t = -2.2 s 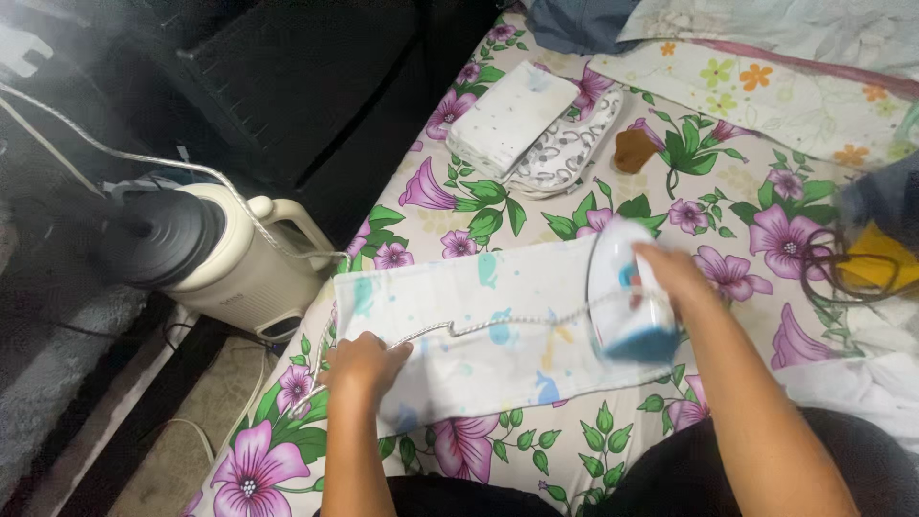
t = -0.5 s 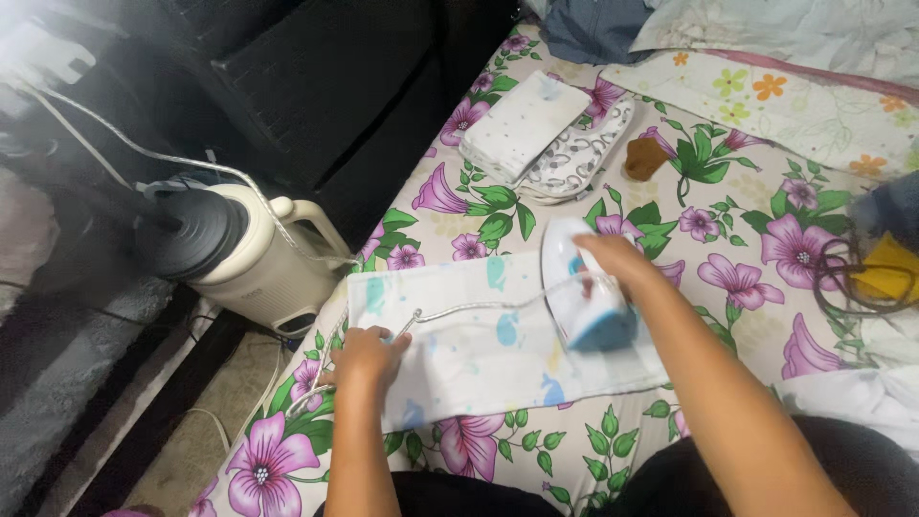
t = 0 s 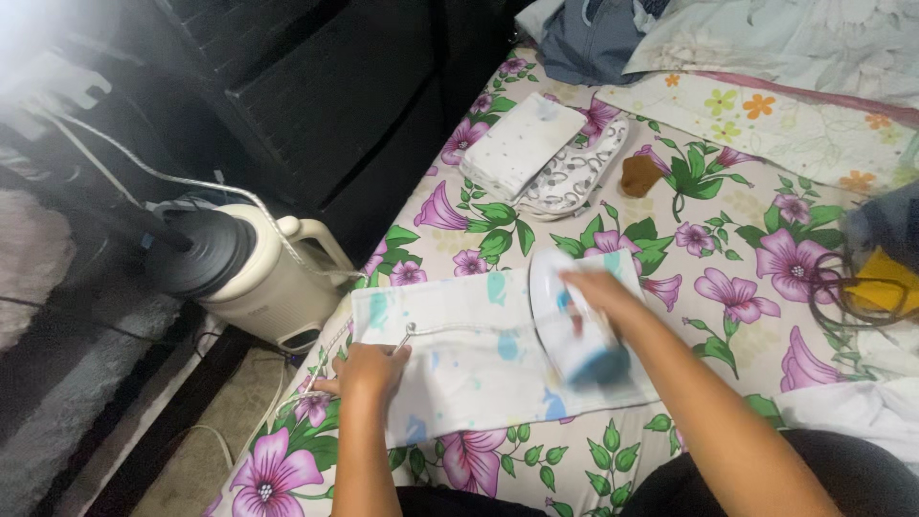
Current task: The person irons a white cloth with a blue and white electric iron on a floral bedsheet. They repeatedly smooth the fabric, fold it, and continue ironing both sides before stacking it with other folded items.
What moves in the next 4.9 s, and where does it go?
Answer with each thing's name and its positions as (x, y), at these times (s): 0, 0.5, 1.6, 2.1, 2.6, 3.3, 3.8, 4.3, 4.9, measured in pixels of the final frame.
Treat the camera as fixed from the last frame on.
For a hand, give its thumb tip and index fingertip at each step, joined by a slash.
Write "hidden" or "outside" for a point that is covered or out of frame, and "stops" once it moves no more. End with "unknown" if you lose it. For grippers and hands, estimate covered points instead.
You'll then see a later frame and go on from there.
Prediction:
blue and white electric iron: (573, 319) (597, 319) (591, 418) (578, 408) (599, 408) (610, 381) (620, 394) (577, 410) (545, 387)
white braided iron power cord: (404, 340) (419, 341) (419, 346) (406, 333) (414, 333) (420, 345) (424, 350) (414, 345) (390, 357)
left hand: (408, 348)/(400, 354) (422, 352)/(404, 347) (422, 356)/(403, 370) (413, 353)/(393, 364) (417, 354)/(395, 366) (418, 364)/(399, 373) (424, 371)/(397, 359) (419, 366)/(393, 356) (410, 370)/(385, 356)
right hand: (561, 273)/(562, 291) (595, 275)/(592, 289) (611, 372)/(598, 384) (610, 371)/(597, 378) (638, 377)/(636, 379) (654, 334)/(638, 344) (664, 360)/(652, 367) (579, 377)/(574, 396) (534, 362)/(537, 378)

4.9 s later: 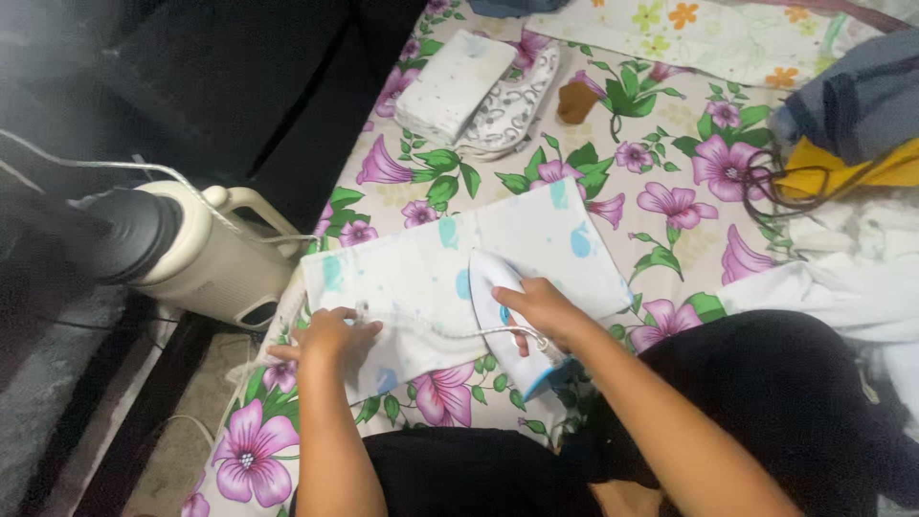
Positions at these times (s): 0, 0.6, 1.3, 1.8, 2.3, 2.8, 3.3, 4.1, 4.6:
blue and white electric iron: (511, 322) (463, 357) (562, 318) (577, 310) (587, 311) (582, 301) (572, 261) (492, 259) (470, 360)
white braided iron power cord: (359, 316) (329, 321) (354, 304) (364, 302) (372, 300) (371, 300) (378, 306) (351, 358) (320, 372)
left hand: (380, 325)/(354, 316) (347, 310)/(338, 312) (360, 315)/(345, 324) (359, 316)/(351, 328) (367, 314)/(355, 323) (368, 314)/(357, 329) (373, 319)/(360, 327) (362, 337)/(321, 324) (310, 324)/(281, 333)
right hand: (498, 298)/(503, 314) (446, 353)/(464, 363) (582, 271)/(571, 286) (617, 261)/(611, 269) (627, 267)/(614, 276) (615, 255)/(604, 269) (573, 215)/(570, 231) (472, 217)/(478, 234) (453, 366)/(471, 370)

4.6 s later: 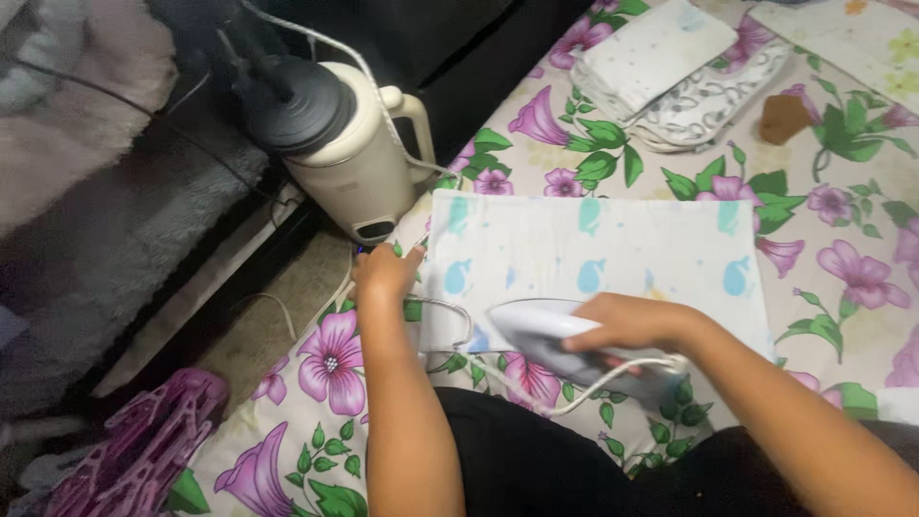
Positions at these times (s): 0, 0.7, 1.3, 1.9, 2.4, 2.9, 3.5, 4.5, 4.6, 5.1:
blue and white electric iron: (582, 345) (475, 336) (488, 327) (504, 252) (521, 238) (576, 234) (608, 237) (692, 276) (700, 243) (727, 258)
white braided iron power cord: (416, 299) (386, 244) (381, 234) (351, 276) (361, 272) (366, 257) (391, 264) (405, 295) (396, 307) (399, 313)
left hand: (423, 250)/(390, 248) (365, 225)/(366, 219) (380, 222)/(379, 219) (403, 217)/(401, 215) (431, 234)/(414, 235) (436, 231)/(402, 242) (458, 229)/(396, 231) (476, 235)/(416, 238) stops
right hand: (565, 345)/(576, 354) (466, 347)/(485, 345) (480, 336)/(499, 343) (493, 212)/(499, 238) (510, 187)/(513, 210) (587, 179)/(579, 204) (618, 177)/(611, 198) (713, 234)/(704, 251) (726, 194)/(717, 212) (753, 208)/(744, 226)

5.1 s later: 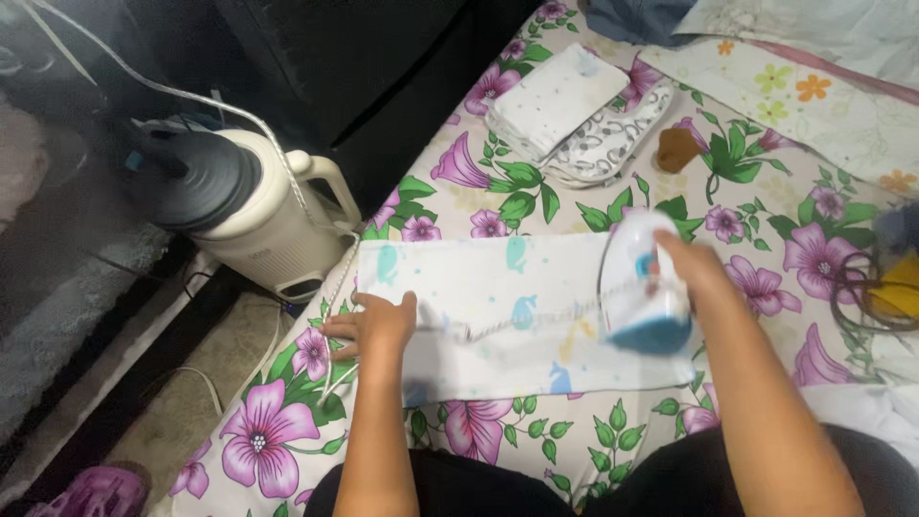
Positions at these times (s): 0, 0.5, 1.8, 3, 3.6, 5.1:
blue and white electric iron: (643, 283) (651, 309) (500, 387) (424, 380) (540, 379) (638, 338)
white cloth with whale print: (523, 316) (523, 319) (495, 325) stops
white braided iron power cord: (333, 381) (373, 356) (279, 351) (265, 358) (271, 338) (314, 335)
left hand: (410, 295)/(349, 297) (356, 302)/(332, 317) (252, 279)/(288, 270) (233, 287)/(268, 275) (248, 279)/(280, 269) (294, 276)/(316, 275)
right hand: (657, 235)/(654, 251) (671, 261)/(665, 277) (487, 362)/(501, 380) (415, 347)/(418, 363) (542, 336)/(541, 353) (674, 286)/(660, 304)

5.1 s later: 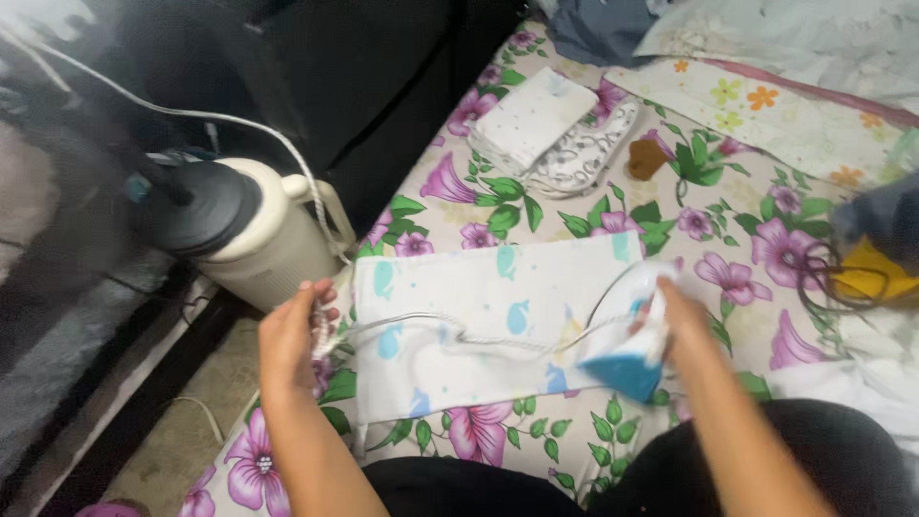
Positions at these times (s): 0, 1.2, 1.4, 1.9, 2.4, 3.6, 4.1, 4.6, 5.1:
blue and white electric iron: (632, 330) (480, 388) (411, 389) (395, 392) (383, 410) (441, 293) (506, 283) (569, 297) (618, 296)
white braided iron power cord: (327, 342) (252, 350) (250, 352) (250, 353) (241, 347) (238, 361) (245, 337) (250, 330) (297, 303)
left hand: (307, 285)/(327, 284) (237, 301)/(277, 283) (236, 303)/(273, 286) (239, 303)/(275, 288) (232, 305)/(265, 288) (226, 316)/(257, 296) (198, 318)/(272, 291) (200, 317)/(285, 294) (263, 284)/(343, 291)
right hand: (661, 279)/(649, 297) (473, 390)/(487, 398) (406, 394)/(428, 398) (392, 406)/(415, 401) (376, 427)/(400, 414) (425, 247)/(432, 264) (498, 232)/(501, 253) (574, 248)/(573, 269) (636, 247)/(628, 266)

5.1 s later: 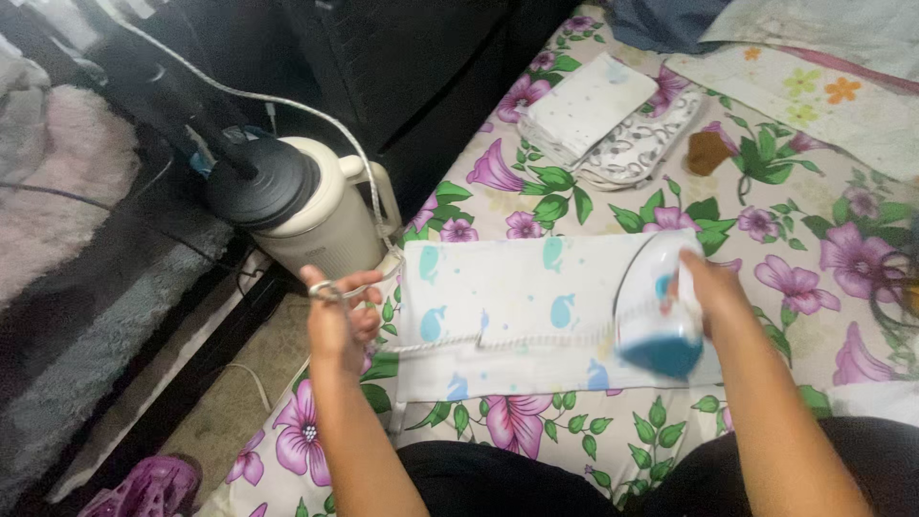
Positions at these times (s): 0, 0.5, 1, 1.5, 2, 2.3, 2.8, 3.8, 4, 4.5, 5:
blue and white electric iron: (659, 304) (640, 343) (516, 122) (518, 135) (517, 147) stops
white cloth with whale print: (556, 316) (556, 316) (556, 316) (556, 316) (556, 316) (557, 317) (643, 405) (779, 256) (826, 199) (696, 300) (708, 308)
white braided iron power cord: (333, 292) (351, 321) (235, 357) (300, 345) (320, 314) (330, 304) (373, 338) (373, 338) (373, 338) (373, 338) (405, 296)
left hand: (301, 270)/(377, 281) (350, 293)/(372, 285) (167, 384)/(207, 332) (236, 363)/(255, 359) (248, 338)/(251, 347) (266, 311)/(271, 302) (548, 347)/(533, 296) (559, 232)/(556, 218) (583, 250)/(588, 240) (552, 412)/(556, 398) (448, 288)/(423, 266)
right hand: (684, 254)/(673, 273) (649, 299)/(638, 318) (505, 185)/(506, 148) (495, 197)/(509, 164) (509, 210)/(519, 178) (523, 275)/(530, 245) (645, 365)/(630, 357) (916, 186)/(917, 167) outside (797, 335)/(784, 332) (581, 245)/(586, 212)

